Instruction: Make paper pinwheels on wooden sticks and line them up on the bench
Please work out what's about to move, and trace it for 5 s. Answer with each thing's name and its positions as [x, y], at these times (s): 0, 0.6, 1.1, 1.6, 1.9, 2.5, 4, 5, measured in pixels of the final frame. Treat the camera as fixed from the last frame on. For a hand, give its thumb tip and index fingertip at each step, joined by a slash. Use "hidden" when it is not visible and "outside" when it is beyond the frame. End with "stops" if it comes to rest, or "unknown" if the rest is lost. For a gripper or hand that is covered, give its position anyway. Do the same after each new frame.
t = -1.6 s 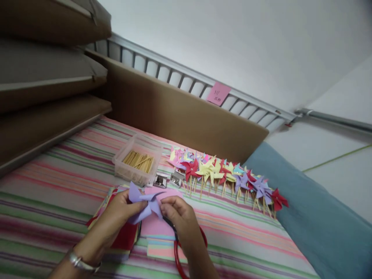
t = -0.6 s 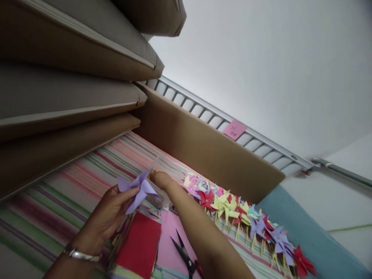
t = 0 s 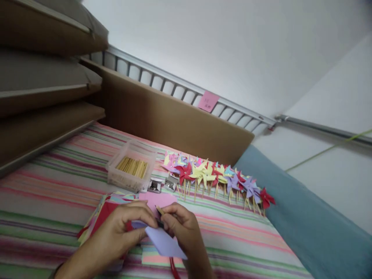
purple paper pinwheel: [160, 239] [174, 225] [167, 226] [168, 224] [168, 223] [170, 225] [171, 227] [169, 221]
wooden stick: [161, 212] [175, 210] [170, 211] stops
left hand: [155, 227]/[160, 232] [162, 216]/[173, 217] [156, 216]/[166, 217] [158, 216]/[164, 216] [159, 216]/[162, 216] [160, 216]/[166, 218] [162, 217]/[166, 220] [163, 214]/[163, 215]
right hand: [162, 213]/[159, 216] [179, 208]/[173, 212] [173, 211]/[169, 212] [172, 209]/[167, 211] [171, 210]/[167, 211] [170, 210]/[166, 211] [170, 212]/[168, 213] [170, 215]/[168, 212]

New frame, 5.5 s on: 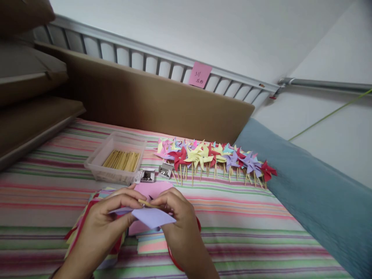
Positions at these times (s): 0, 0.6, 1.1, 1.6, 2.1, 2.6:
left hand: [143, 210]/[142, 211] [142, 209]/[143, 211] [145, 207]/[141, 212] [141, 205]/[134, 212] stops

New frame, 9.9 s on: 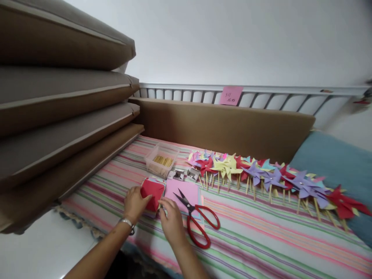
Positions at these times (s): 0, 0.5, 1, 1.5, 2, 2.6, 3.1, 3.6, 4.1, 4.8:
red paper square: [153, 193] [153, 193] [153, 193] [153, 193] [153, 193] [151, 194] [156, 201] [159, 197] [155, 200] [152, 199]
left hand: [150, 193]/[143, 187] [149, 193]/[141, 184] [150, 194]/[142, 184] [150, 194]/[143, 184] [150, 194]/[143, 183] [147, 191]/[147, 188] [158, 200]/[156, 200] [156, 203]/[157, 202] [158, 201]/[157, 199] [155, 201]/[154, 199]
right hand: [163, 206]/[157, 199] [164, 206]/[158, 200] [164, 208]/[158, 201] [164, 207]/[158, 201] [164, 208]/[158, 201] [167, 203]/[163, 197] [164, 202]/[162, 202] [171, 199]/[170, 205] [163, 207]/[164, 202] [166, 205]/[166, 196]

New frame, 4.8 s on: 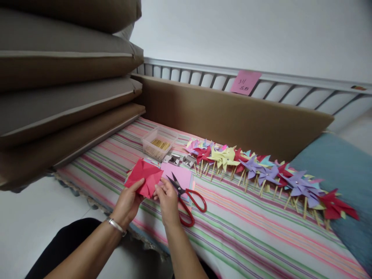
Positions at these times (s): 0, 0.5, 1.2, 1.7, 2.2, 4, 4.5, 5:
red paper square: [144, 178] [144, 178] [148, 180] [151, 175] [155, 176] [134, 138] [130, 138] [142, 142]
red-handled scissors: [181, 191] [181, 191] [181, 191] [181, 191] [181, 191] hidden [147, 166] [149, 170]
left hand: [146, 180]/[145, 178] [148, 180]/[144, 177] [152, 182]/[150, 180] [145, 172]/[146, 172] [133, 167]/[126, 162] [132, 135]/[132, 137] [129, 136]/[128, 137] [142, 140]/[142, 140]
right hand: [156, 185]/[158, 177] [161, 183]/[161, 176] [157, 182]/[156, 181] [162, 176]/[162, 175] [167, 176]/[168, 174] unknown

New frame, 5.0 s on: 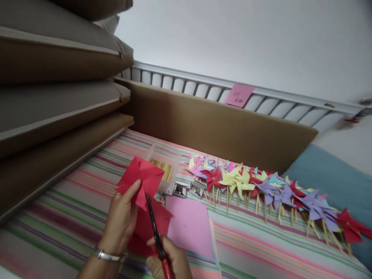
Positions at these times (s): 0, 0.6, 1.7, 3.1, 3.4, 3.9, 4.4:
red paper square: [141, 181] [144, 183] [148, 186] [162, 223] [177, 216] [151, 198] [137, 192]
red-handled scissors: [153, 245] [162, 246] [162, 245] [199, 221] [209, 219] [184, 227] [155, 252]
left hand: [142, 180]/[140, 179] [147, 182]/[145, 183] [149, 184]/[150, 184] [166, 215]/[167, 211] [176, 210]/[179, 213] [155, 197]/[155, 196] [139, 193]/[140, 191]

